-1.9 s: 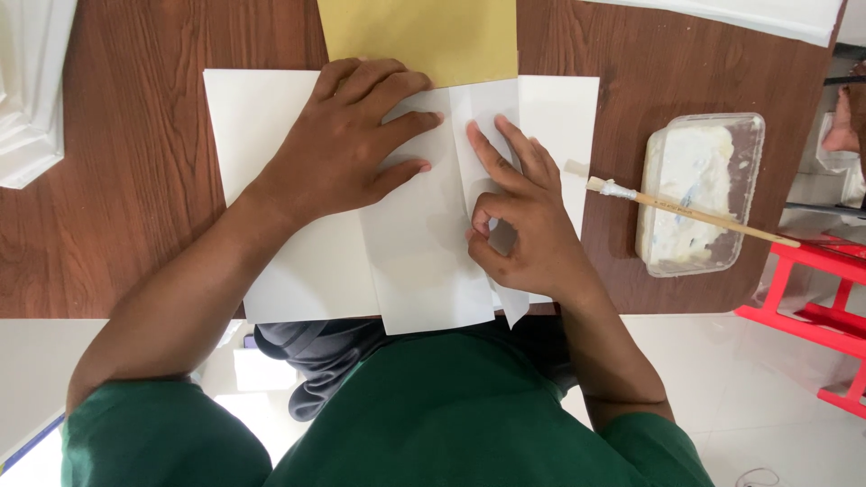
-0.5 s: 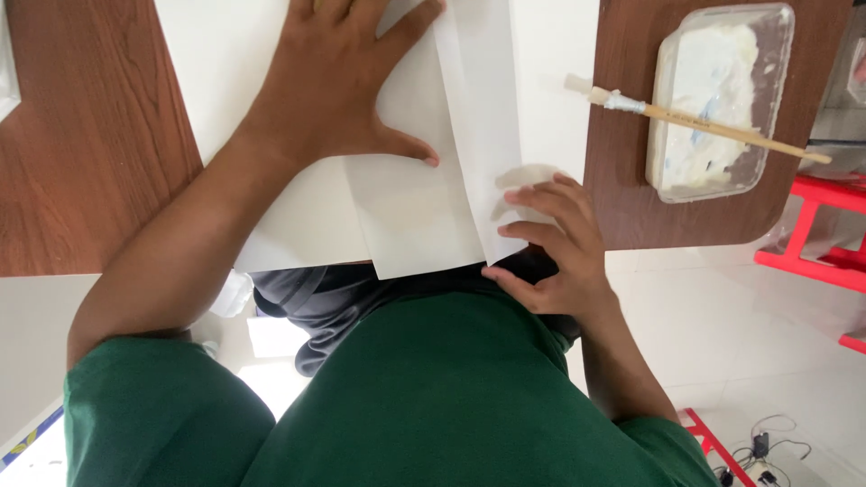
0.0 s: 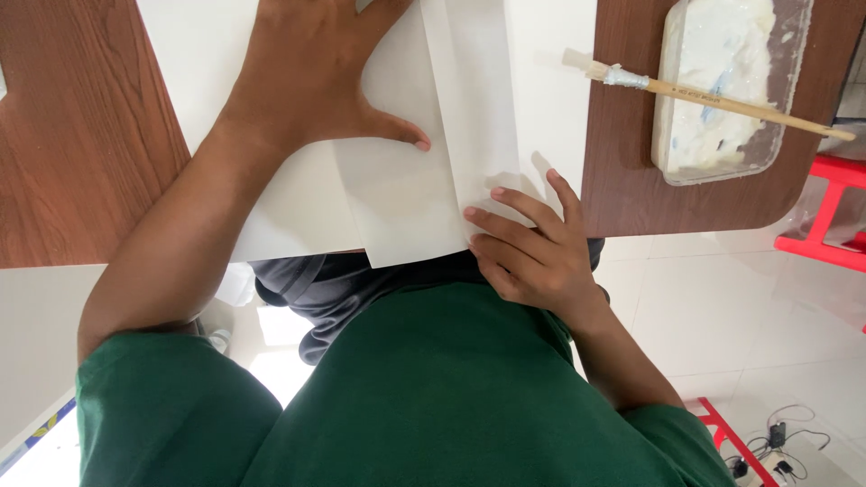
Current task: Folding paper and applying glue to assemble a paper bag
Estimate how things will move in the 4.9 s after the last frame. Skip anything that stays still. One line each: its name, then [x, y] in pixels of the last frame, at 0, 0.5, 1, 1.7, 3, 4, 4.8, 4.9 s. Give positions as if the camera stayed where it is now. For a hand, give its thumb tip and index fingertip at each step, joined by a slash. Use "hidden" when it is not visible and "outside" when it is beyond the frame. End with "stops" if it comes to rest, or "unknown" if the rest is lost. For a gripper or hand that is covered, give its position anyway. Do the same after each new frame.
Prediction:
white folded paper bag: [428, 108] [421, 105] [418, 109] [421, 104] [424, 129] [405, 131] [400, 145] [401, 144]
right hand: [476, 238]/[474, 244] [492, 239]/[498, 247] [418, 103]/[420, 12] [461, 316]/[460, 236] [651, 175]/[798, 153] [530, 215]/[538, 197] [471, 191]/[468, 181] [469, 184]/[469, 179]

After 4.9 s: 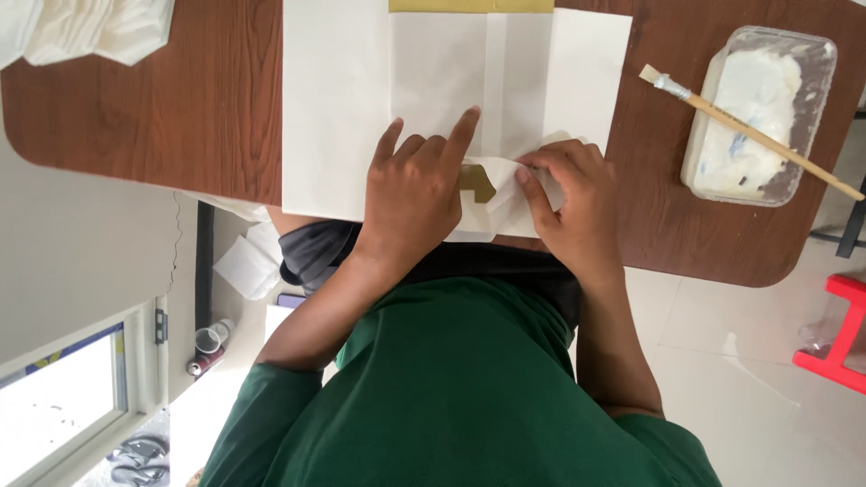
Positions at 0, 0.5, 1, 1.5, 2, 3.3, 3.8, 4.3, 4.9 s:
left hand: [441, 168]/[472, 116] [459, 154]/[471, 139] [476, 124]/[488, 124] [480, 138]/[474, 120] [494, 123]/[484, 127] [465, 124]/[474, 129] [471, 114]/[472, 119] [461, 106]/[452, 115] [459, 103]/[443, 111]
right hand: [519, 166]/[519, 162] [521, 159]/[521, 161] [512, 160]/[516, 153] [515, 158]/[515, 156] [513, 165]/[513, 153] [511, 132]/[497, 137] [492, 126]/[501, 132] [497, 108]/[515, 131] [493, 104]/[508, 124]

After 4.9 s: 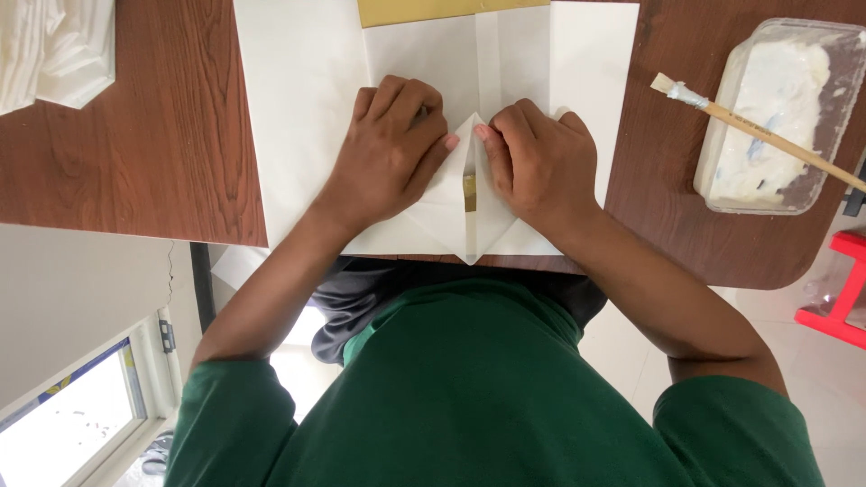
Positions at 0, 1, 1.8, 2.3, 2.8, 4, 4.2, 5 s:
left hand: [451, 131]/[433, 136] [464, 113]/[444, 123] [465, 94]/[450, 105] [455, 137]/[465, 113] [477, 111]/[484, 93] [454, 169]/[464, 113] [457, 191]/[465, 109] [447, 152]/[471, 99]
right hand: [488, 122]/[506, 141] [499, 128]/[521, 142] [500, 124]/[512, 131] [505, 119]/[511, 126] [502, 140]/[521, 146] [497, 119]/[526, 133] [500, 124]/[522, 121] [448, 297]/[448, 207]

